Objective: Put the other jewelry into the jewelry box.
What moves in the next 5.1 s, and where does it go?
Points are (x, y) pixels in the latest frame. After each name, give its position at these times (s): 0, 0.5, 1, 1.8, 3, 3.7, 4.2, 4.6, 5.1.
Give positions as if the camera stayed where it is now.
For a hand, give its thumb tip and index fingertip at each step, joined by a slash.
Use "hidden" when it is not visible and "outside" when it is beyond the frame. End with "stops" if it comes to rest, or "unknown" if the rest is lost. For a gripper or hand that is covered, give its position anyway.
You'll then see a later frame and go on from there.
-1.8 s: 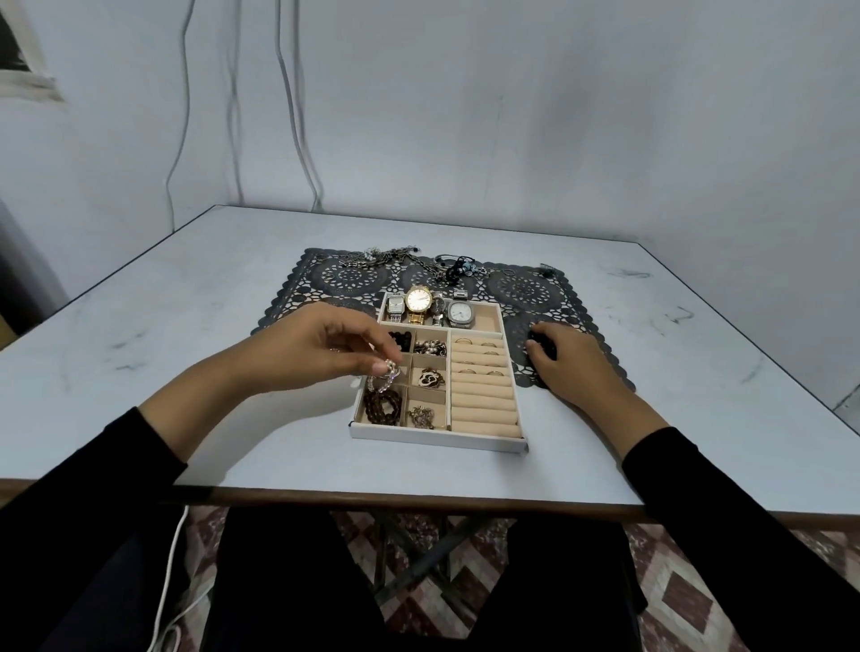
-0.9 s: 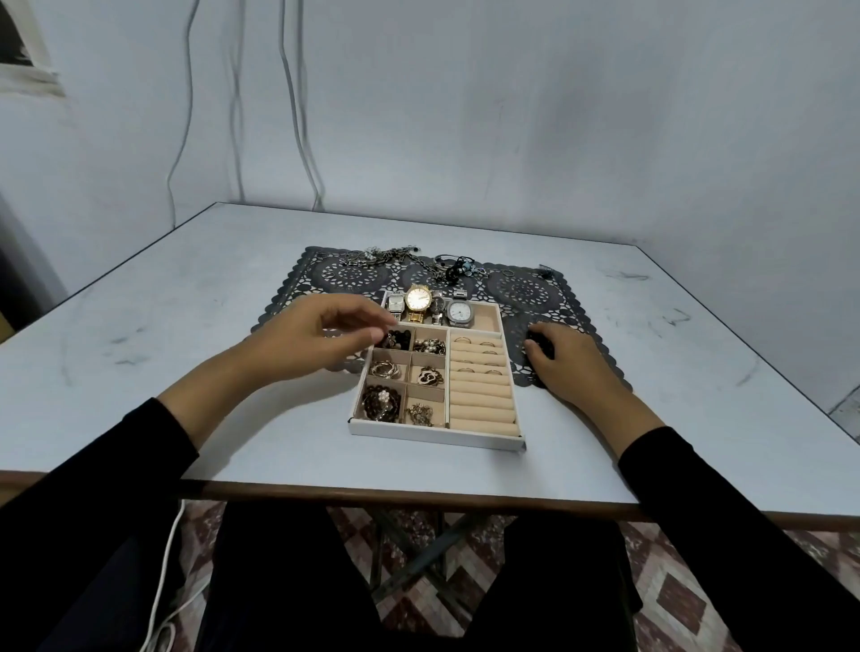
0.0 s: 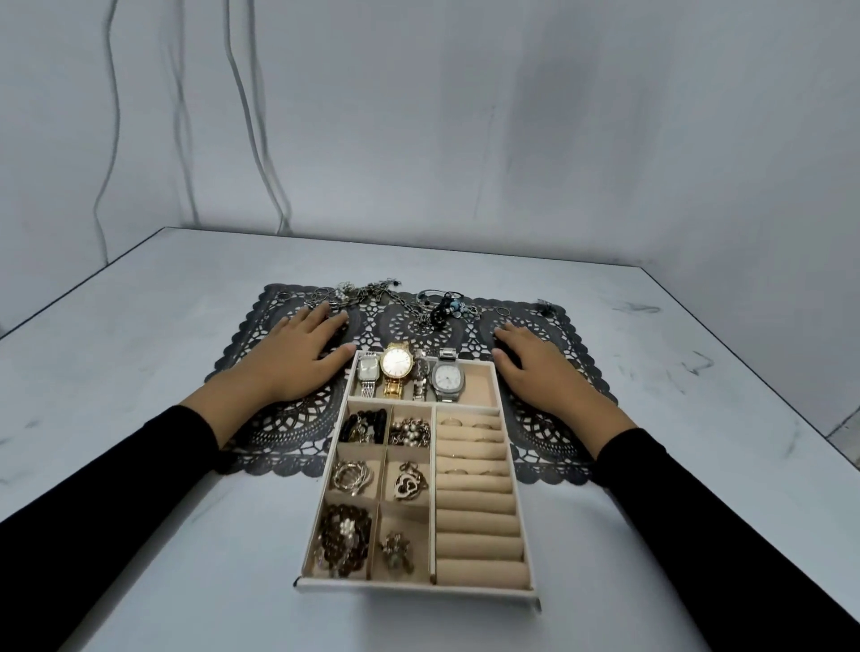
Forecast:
thin metal ring: hidden hidden hidden hidden hidden (490, 298) (491, 293) (488, 289) (485, 326)
thin metal ring: hidden hidden hidden hidden hidden hidden (372, 285) (381, 290) (392, 327)
left hand: (354, 346)/(345, 310) (368, 322)/(359, 290) (367, 311)/(377, 294) (358, 296)/(369, 295) (368, 297)/(371, 295) (366, 291)/(365, 286) (370, 285)/(366, 281) (378, 287)/(373, 283) (386, 322)/(382, 314)
right hand: (493, 351)/(495, 325) (472, 323)/(467, 299) (496, 310)/(486, 294) (493, 306)/(485, 300) (491, 310)/(495, 303) (498, 301)/(492, 300) (499, 298)/(498, 288) (496, 296)/(497, 284) (497, 331)/(496, 313)

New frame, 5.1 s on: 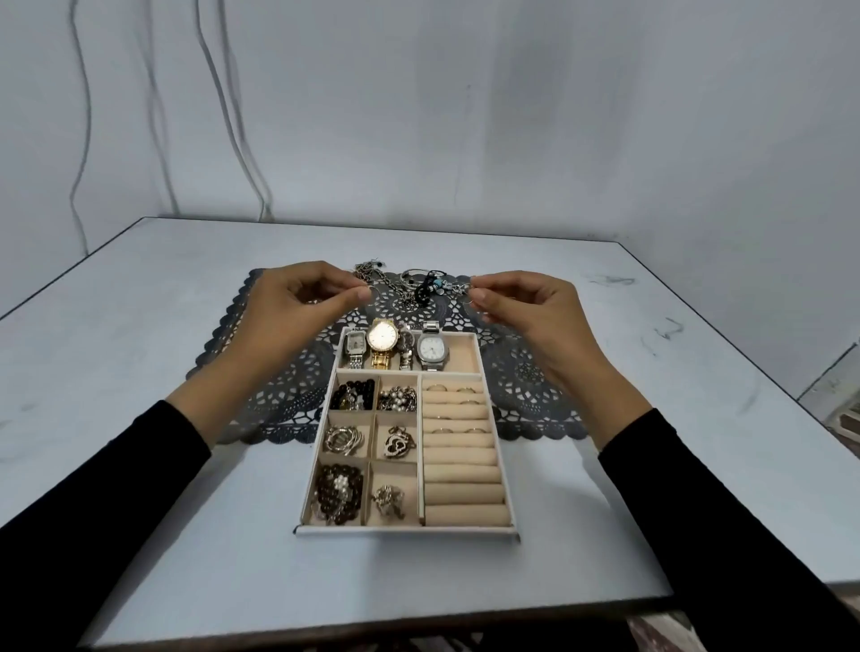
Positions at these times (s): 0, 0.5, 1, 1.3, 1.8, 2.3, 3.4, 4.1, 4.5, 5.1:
thin metal ring: (464, 292) (477, 367) (478, 428) (474, 437) stops
thin metal ring: (375, 297) (413, 363) (428, 378) (428, 380) (427, 377) (426, 379) (437, 396) (445, 433) stops
left hand: (369, 293)/(365, 286) (404, 365)/(402, 351) (421, 379)/(417, 366) (419, 382)/(417, 367) (418, 380)/(414, 365) (417, 382)/(414, 368) (430, 400)/(428, 384) (444, 434)/(443, 418) (450, 442)/(451, 431) (447, 439)/(451, 427)
right hand: (475, 297)/(474, 281) (493, 371)/(489, 352) (490, 432)/(485, 415) (484, 438)/(476, 431) (484, 437)/(470, 435) (482, 438)/(469, 440) (527, 361)/(521, 343) (521, 372)/(519, 356) (521, 372)/(518, 357) (521, 373)/(518, 364)

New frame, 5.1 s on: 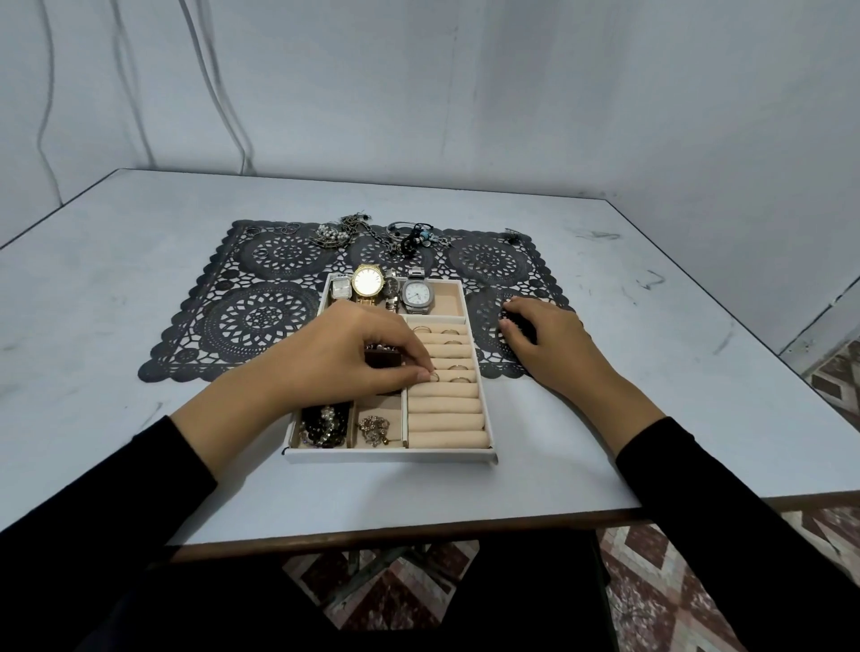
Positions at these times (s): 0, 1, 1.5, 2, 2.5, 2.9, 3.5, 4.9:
left hand: (431, 375)/(435, 364) (431, 369)/(438, 364) (426, 351)/(434, 344) (317, 260)/(325, 252) (313, 256)/(295, 221) (321, 248)/(313, 221) (325, 236)/(339, 220) (314, 222)/(318, 222)
right hand: (505, 320)/(502, 312) (503, 319)/(502, 305) (504, 320)/(503, 302) (489, 289)/(489, 270) (441, 254)/(442, 227) (419, 236)/(418, 212) (364, 222)/(343, 210) (332, 223)/(327, 221)

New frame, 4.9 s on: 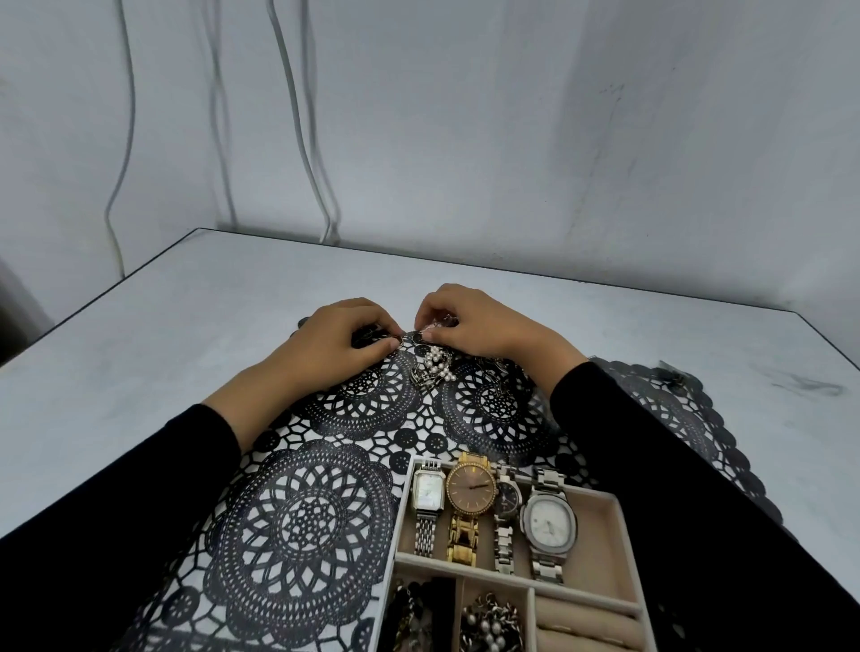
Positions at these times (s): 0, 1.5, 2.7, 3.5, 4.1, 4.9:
thin metal ring: hidden (516, 371) outside outside outside outside
thin metal ring: hidden (424, 369) outside outside outside outside
left hand: (399, 341)/(404, 335) (422, 365)/(414, 362) outside outside outside outside
right hand: (422, 334)/(416, 329) (532, 378)/(529, 361) outside outside outside outside

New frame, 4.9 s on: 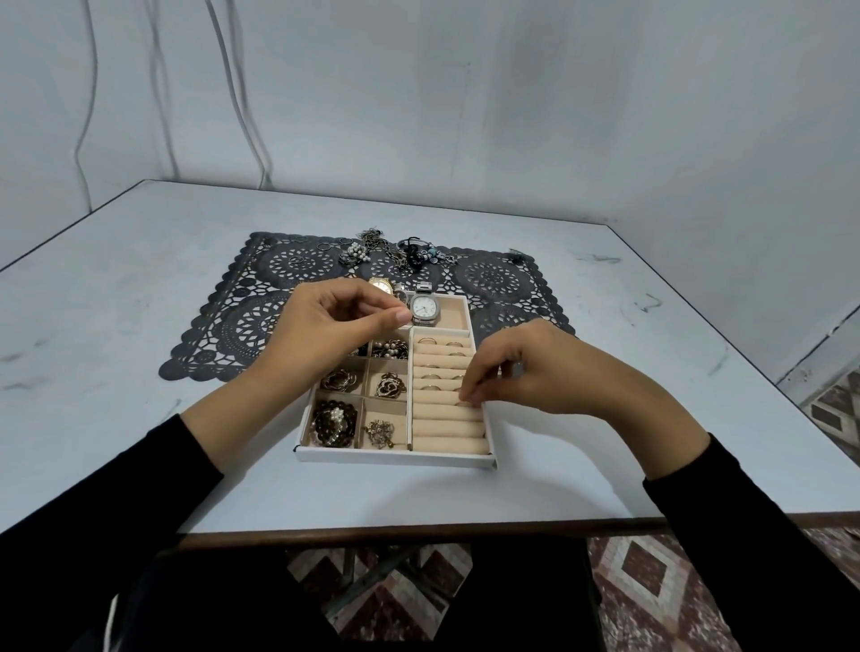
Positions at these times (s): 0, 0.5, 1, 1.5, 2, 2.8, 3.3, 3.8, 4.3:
thin metal ring: (410, 323) (410, 324) (414, 329) (432, 359) (438, 396) stops
left hand: (407, 316)/(403, 306) (408, 320)/(405, 310) (411, 325)/(408, 315) (434, 353)/(431, 343) (442, 388)/(442, 376) (436, 389)/(448, 383) (437, 389)/(446, 384) (437, 392)/(447, 385) (427, 355)/(437, 341)
right hand: (472, 395)/(460, 396) (470, 398)/(458, 397) (481, 348)/(469, 339) (510, 323)/(513, 301) (509, 327)/(507, 312) (509, 328)/(506, 317) (509, 328)/(505, 318) (508, 328)/(506, 316) (506, 327)/(506, 309)

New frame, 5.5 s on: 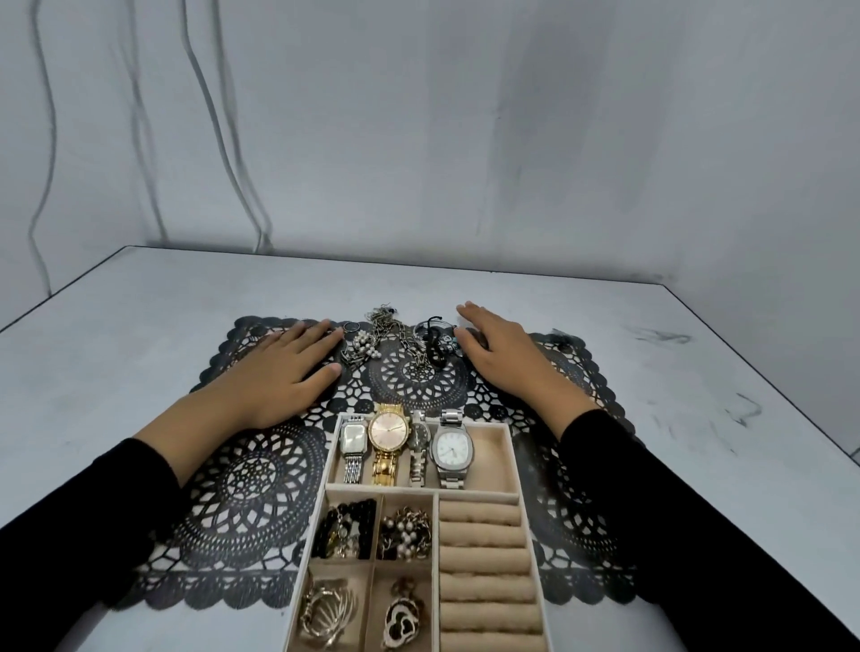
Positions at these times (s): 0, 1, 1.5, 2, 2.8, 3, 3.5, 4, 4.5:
thin metal ring: hidden hidden hidden hidden (399, 321) (413, 332) (455, 389) (512, 510) outside
thin metal ring: hidden hidden hidden hidden (336, 326) (350, 335) (390, 403) (421, 498) (430, 548)
left hand: (336, 364)/(344, 322) (332, 329)/(330, 328) (330, 334)/(327, 326) (330, 332)/(336, 321) (330, 327)/(331, 322) (344, 335)/(342, 331) (381, 405)/(381, 391) (404, 502)/(406, 478) (411, 560)/(413, 529)
right hand: (455, 331)/(456, 306) (344, 329)/(343, 322) (352, 326)/(358, 316) (351, 328)/(359, 314) (406, 321)/(406, 314) (427, 334)/(427, 322) (474, 394)/(470, 375) (537, 520)/(529, 493) outside/(547, 648)

